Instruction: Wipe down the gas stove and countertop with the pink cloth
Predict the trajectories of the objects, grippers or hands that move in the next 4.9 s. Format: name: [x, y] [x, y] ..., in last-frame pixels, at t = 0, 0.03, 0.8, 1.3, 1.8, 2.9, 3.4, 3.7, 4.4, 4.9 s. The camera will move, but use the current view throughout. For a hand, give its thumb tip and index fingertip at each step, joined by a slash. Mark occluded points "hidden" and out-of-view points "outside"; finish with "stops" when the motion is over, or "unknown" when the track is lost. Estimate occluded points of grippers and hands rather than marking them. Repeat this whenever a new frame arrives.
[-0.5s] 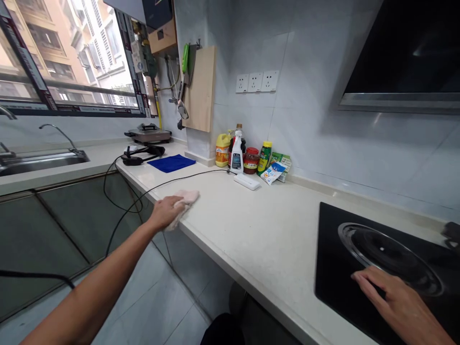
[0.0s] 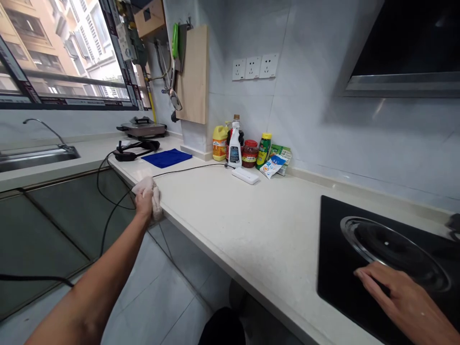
pink cloth: [194, 222] [195, 224] [225, 266] [198, 226] hidden [237, 261] outside [304, 314] [232, 255] [321, 305]
right hand: [360, 277]/[356, 278] [359, 277]/[355, 278] [356, 274]/[352, 277] [360, 274]/[354, 279] [356, 274]/[352, 279] [352, 276]/[348, 280] [361, 269]/[356, 274] [369, 268]/[362, 274] [357, 266]/[353, 274] outside

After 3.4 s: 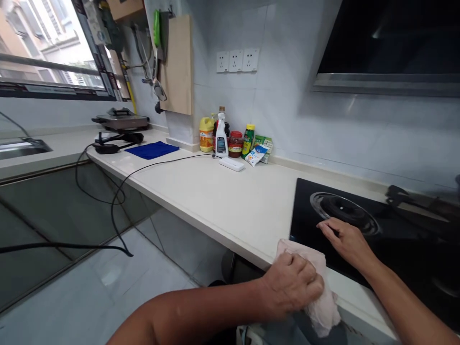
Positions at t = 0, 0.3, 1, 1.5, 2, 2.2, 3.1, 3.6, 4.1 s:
pink cloth: [313, 280] [279, 263] [222, 229] [292, 255] [303, 261] [300, 259] outside outside outside
left hand: [310, 287]/[314, 275] [271, 277]/[280, 252] [215, 243]/[224, 218] [295, 280]/[304, 265] [281, 276]/[303, 261] [268, 245]/[275, 241] [260, 222]/[256, 220] unknown
right hand: [321, 225]/[318, 231] [325, 223]/[322, 230] [318, 223]/[316, 231] [310, 298]/[318, 266] [283, 277]/[294, 253] [279, 260]/[279, 240] outside outside outside

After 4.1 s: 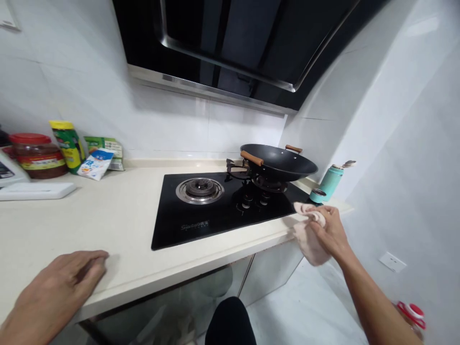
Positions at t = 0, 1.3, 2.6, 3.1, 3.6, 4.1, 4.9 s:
pink cloth: [310, 232] hidden [263, 219] [253, 205] [246, 195] [236, 205] [325, 261]

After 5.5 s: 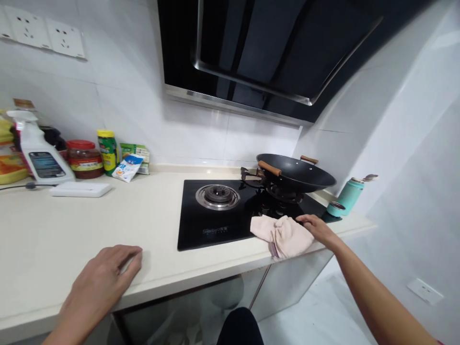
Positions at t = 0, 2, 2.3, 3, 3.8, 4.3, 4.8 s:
pink cloth: [282, 235] hidden [187, 187] [227, 229] [180, 206] [167, 186] [128, 208]

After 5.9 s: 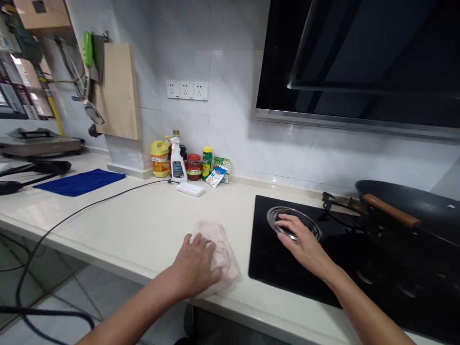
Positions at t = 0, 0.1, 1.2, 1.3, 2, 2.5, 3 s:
pink cloth: [217, 254] [217, 252] [250, 207] [248, 214] [247, 235] [264, 208] [261, 218]
left hand: [220, 270]/[216, 249] [219, 266]/[218, 250] [255, 207]/[252, 202] [255, 215]/[252, 210] [251, 233]/[252, 227] [271, 207]/[269, 200] [269, 221]/[266, 211]
right hand: [278, 235]/[272, 227] [292, 230]/[285, 226] [295, 236]/[289, 235] [294, 236]/[289, 235] [305, 232]/[299, 233] [301, 239]/[296, 239] [305, 232]/[300, 232]

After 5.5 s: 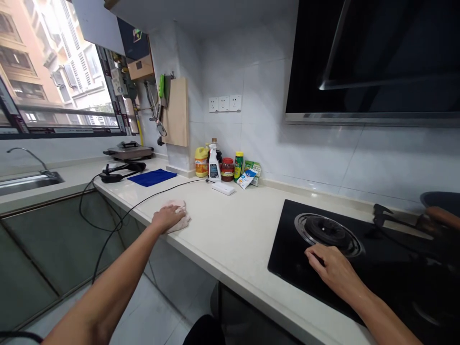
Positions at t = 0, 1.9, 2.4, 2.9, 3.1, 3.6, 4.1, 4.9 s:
pink cloth: [177, 216] [266, 275] [200, 236] [226, 237] [239, 262] [244, 266] [313, 305] outside
left hand: [185, 214]/[180, 209] [269, 288]/[269, 272] [203, 231]/[201, 225] [232, 232]/[233, 227] [248, 260]/[249, 250] [227, 235]/[224, 230] [235, 235]/[235, 234] [237, 239]/[238, 236]

